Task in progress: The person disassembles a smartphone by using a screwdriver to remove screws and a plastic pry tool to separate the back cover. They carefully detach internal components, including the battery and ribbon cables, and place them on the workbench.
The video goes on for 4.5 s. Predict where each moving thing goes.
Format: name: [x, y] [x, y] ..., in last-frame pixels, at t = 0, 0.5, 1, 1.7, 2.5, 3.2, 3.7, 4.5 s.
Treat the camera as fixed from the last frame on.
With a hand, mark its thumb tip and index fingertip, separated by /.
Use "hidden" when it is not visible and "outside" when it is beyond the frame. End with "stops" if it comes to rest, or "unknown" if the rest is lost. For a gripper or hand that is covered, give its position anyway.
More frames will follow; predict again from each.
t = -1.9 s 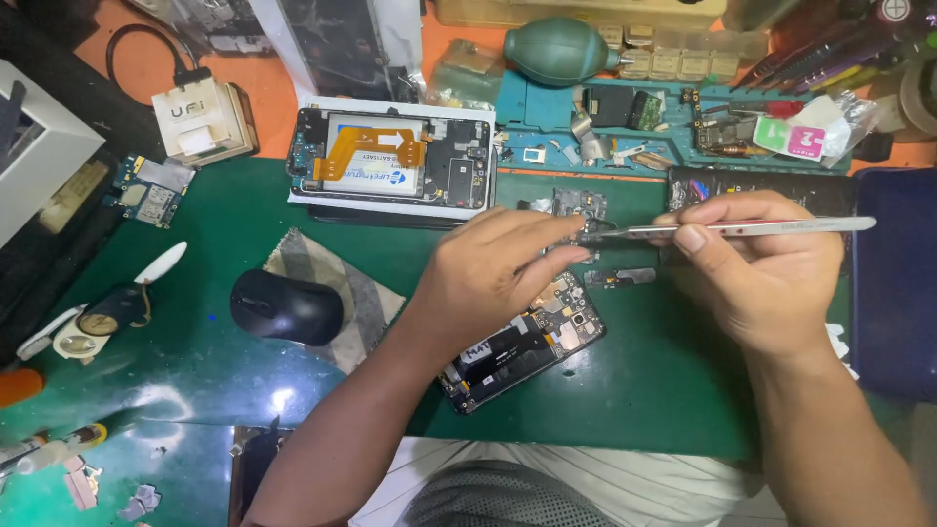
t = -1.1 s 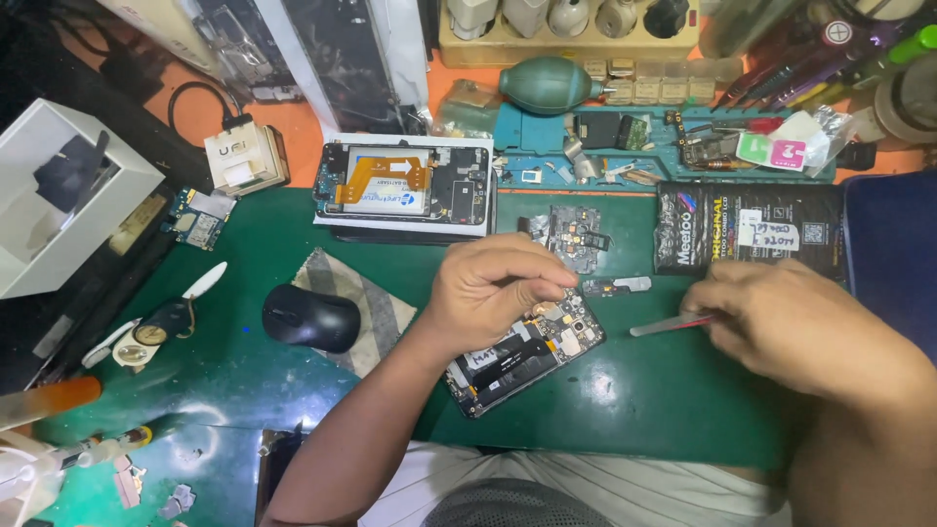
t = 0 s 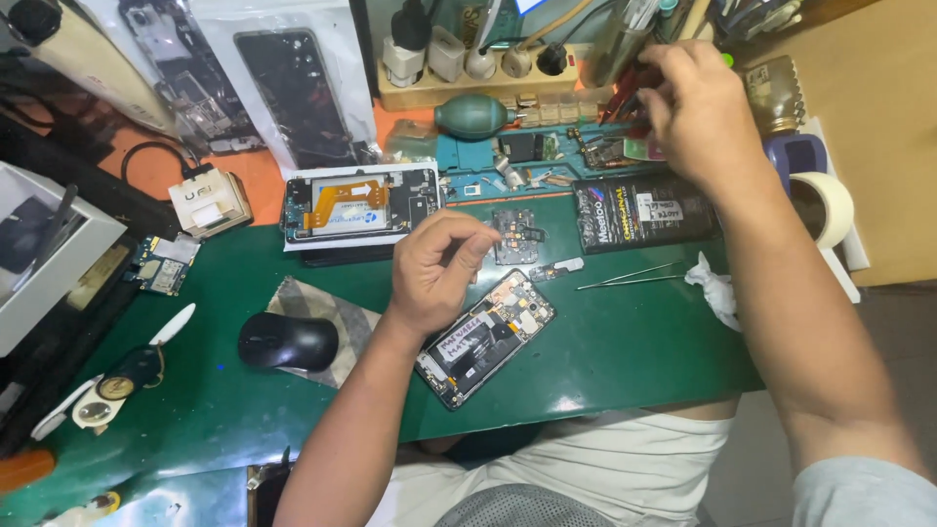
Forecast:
precision screwdriver with red cap: [630, 85] [618, 149] [602, 231] [600, 232] [558, 227] [574, 207] [582, 206] [546, 307]
opened smartphone with labelled battery: [485, 338] [485, 338] [485, 338] [485, 338] [485, 338] [496, 323] [494, 346] [467, 351]
black ribbon cable with small circuit board: [480, 351] [480, 351] [480, 351] [480, 351] [480, 351] [489, 333] [494, 356] [490, 360]
left hand: [484, 237]/[494, 239] [482, 235]/[499, 243] [494, 237]/[504, 258] [496, 237]/[506, 258] [485, 229]/[493, 225] [512, 352]/[469, 300] [515, 381]/[484, 344] [447, 336]/[447, 282]
right hand: [648, 97]/[644, 57] [694, 51]/[692, 50] [654, 224]/[682, 205] [648, 225]/[674, 209] [575, 234]/[570, 218] [583, 212]/[590, 194] [597, 211]/[605, 191] [563, 314]/[565, 290]

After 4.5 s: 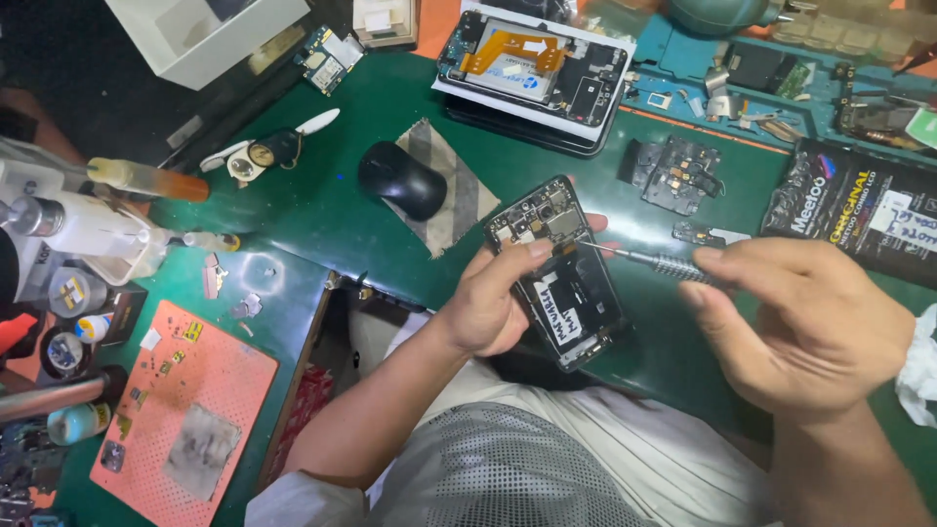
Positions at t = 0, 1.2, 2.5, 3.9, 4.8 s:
precision screwdriver with red cap: [674, 266] [651, 258] [680, 270] [683, 270] [625, 223]
opened smartphone with labelled battery: [556, 274] [565, 281] [580, 296] [581, 296] [537, 352]
black ribbon cable with small circuit board: [575, 293] hidden [599, 315] [619, 301] hidden
left hand: [545, 242]/[573, 189] [578, 255]/[591, 196] [594, 270]/[612, 209] [593, 267]/[610, 208] [529, 307]/[588, 259]
right hand: [692, 282]/[712, 255] [669, 277]/[677, 257] [704, 290]/[718, 276] [695, 284]/[705, 266] [634, 229]/[639, 219]

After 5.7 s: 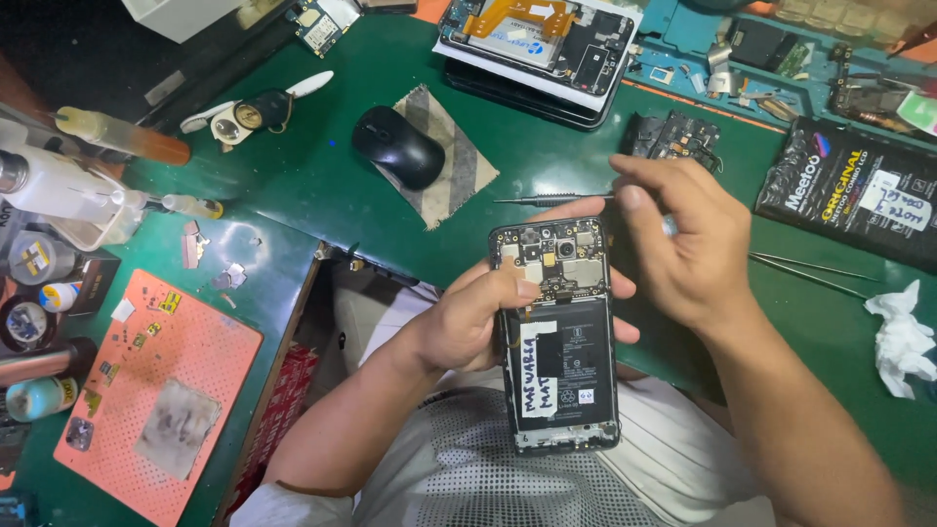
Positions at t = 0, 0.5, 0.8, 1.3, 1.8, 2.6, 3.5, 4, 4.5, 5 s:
opened smartphone with labelled battery: [556, 335] [570, 320] [579, 292] [591, 286] [595, 286] [579, 285] [493, 229] [496, 215] [508, 214] [509, 222]
black ribbon cable with small circuit board: [599, 284] [599, 284] [599, 284] [599, 284] [599, 284] [599, 284] [599, 284] [598, 293] [623, 262] [625, 234]
left hand: [541, 288]/[596, 205] [504, 232]/[601, 218] [528, 207]/[621, 241] [561, 244]/[566, 246] [568, 241]/[577, 232] [544, 236]/[554, 237] [446, 178]/[466, 179] [422, 177]/[472, 148] [438, 184]/[483, 145] [440, 198]/[489, 156]
right hand: [632, 188]/[617, 168] [608, 274]/[604, 196] [613, 265]/[625, 205] [625, 252]/[627, 193] [651, 246]/[644, 190] [650, 268]/[638, 203] [664, 207]/[662, 178] [628, 289]/[620, 278] [660, 260]/[662, 252] [664, 252]/[636, 229]

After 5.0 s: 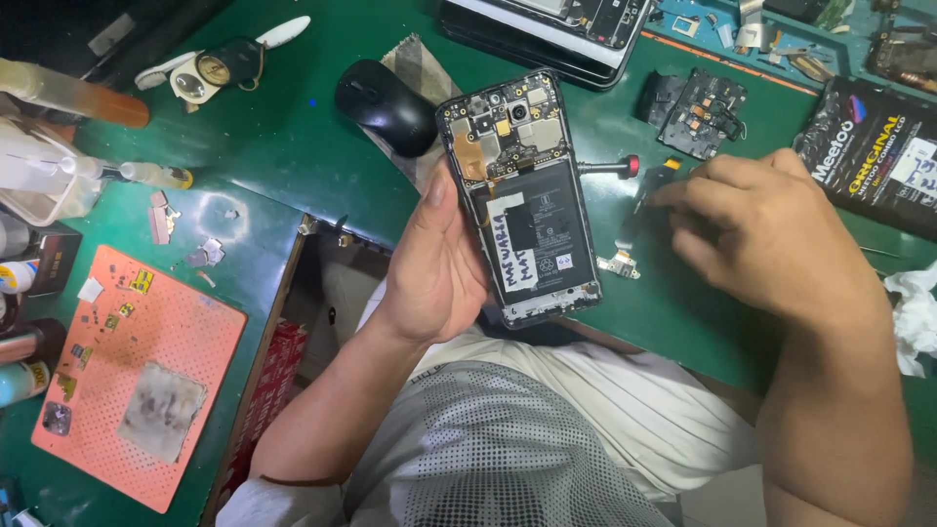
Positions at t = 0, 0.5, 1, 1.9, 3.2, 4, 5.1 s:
precision screwdriver with red cap: [586, 168] [586, 168] [586, 168] [586, 168] [586, 168] [565, 169] [637, 213]
opened smartphone with labelled battery: [521, 201] [550, 215] [587, 250] [602, 283] [575, 314] [550, 310] [540, 291]
left hand: [444, 173]/[499, 123] [547, 252]/[537, 160] [570, 289]/[580, 203] [580, 305]/[599, 214] [587, 262]/[618, 280] [562, 270]/[587, 201] [552, 252]/[571, 190]
right hand: [683, 229]/[653, 204] [649, 214]/[636, 203] [677, 213]/[674, 186] [659, 225]/[687, 235] [632, 260]/[645, 256] [591, 177]/[585, 166] [626, 229]/[640, 211]

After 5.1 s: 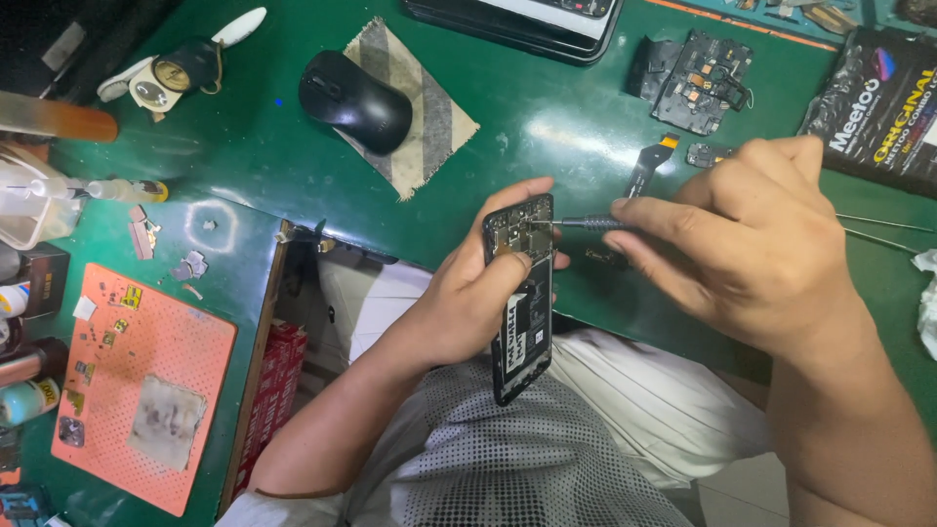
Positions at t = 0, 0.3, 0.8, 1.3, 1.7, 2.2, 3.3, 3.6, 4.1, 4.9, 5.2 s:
precision screwdriver with red cap: [603, 222] [602, 224] [607, 229] [631, 227] [684, 160] [675, 159] [673, 162] [671, 161] [668, 161] [576, 165] [567, 162]
opened smartphone with labelled battery: [520, 297] [521, 298] [524, 299] [525, 298] [525, 321] [523, 329] [524, 338] [525, 338] [523, 337] [524, 353] [522, 352]
left hand: [529, 255]/[550, 184] [530, 252]/[547, 182] [533, 248]/[552, 186] [541, 262]/[565, 192] [537, 268]/[577, 206] [532, 276]/[575, 208] [530, 283]/[579, 218] [533, 286]/[582, 221] [533, 297]/[577, 221] [404, 218]/[573, 200] [404, 211]/[573, 197]
right hand: [607, 228]/[621, 207] [610, 230]/[616, 209] [611, 242]/[620, 219] [650, 241]/[634, 240] [696, 167]/[720, 174] [691, 165]/[708, 176] [691, 169]/[710, 177] [687, 168]/[710, 177] [682, 168]/[705, 177] [573, 172]/[588, 161] [565, 176]/[582, 158]

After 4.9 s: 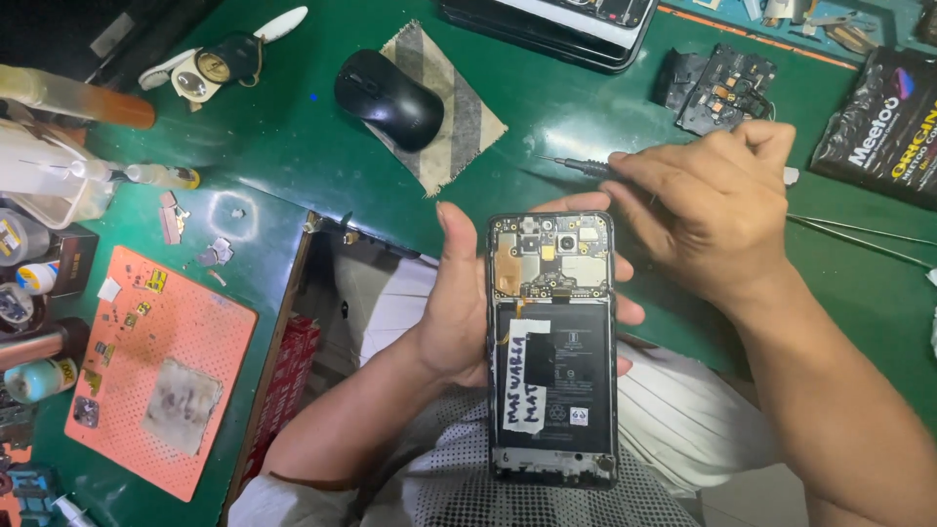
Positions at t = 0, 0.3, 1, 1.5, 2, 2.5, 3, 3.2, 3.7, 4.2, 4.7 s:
precision screwdriver with red cap: [603, 170] [595, 167] [560, 160] [568, 159] stops
opened smartphone with labelled battery: [552, 346] [551, 345] [580, 334] [537, 341] [466, 344] [428, 365] [405, 372] [400, 374] [408, 368] [422, 348] [408, 350]
left hand: [443, 210]/[603, 201] [444, 204]/[604, 198] [501, 260]/[629, 221] [440, 280]/[579, 208] [389, 313]/[509, 224] [359, 354]/[480, 246] [336, 370]/[461, 252] [328, 373]/[459, 256] [348, 357]/[460, 254] [334, 346]/[472, 237] [320, 368]/[472, 242]
right hand: [603, 175]/[618, 165] [595, 178]/[613, 162] [589, 157]/[570, 149] [614, 148]/[620, 125] [520, 358]/[512, 312] [487, 389]/[488, 329] [470, 393]/[474, 336] [471, 395]/[470, 339] [475, 388]/[469, 334] [484, 405]/[475, 340] [488, 394]/[473, 341]

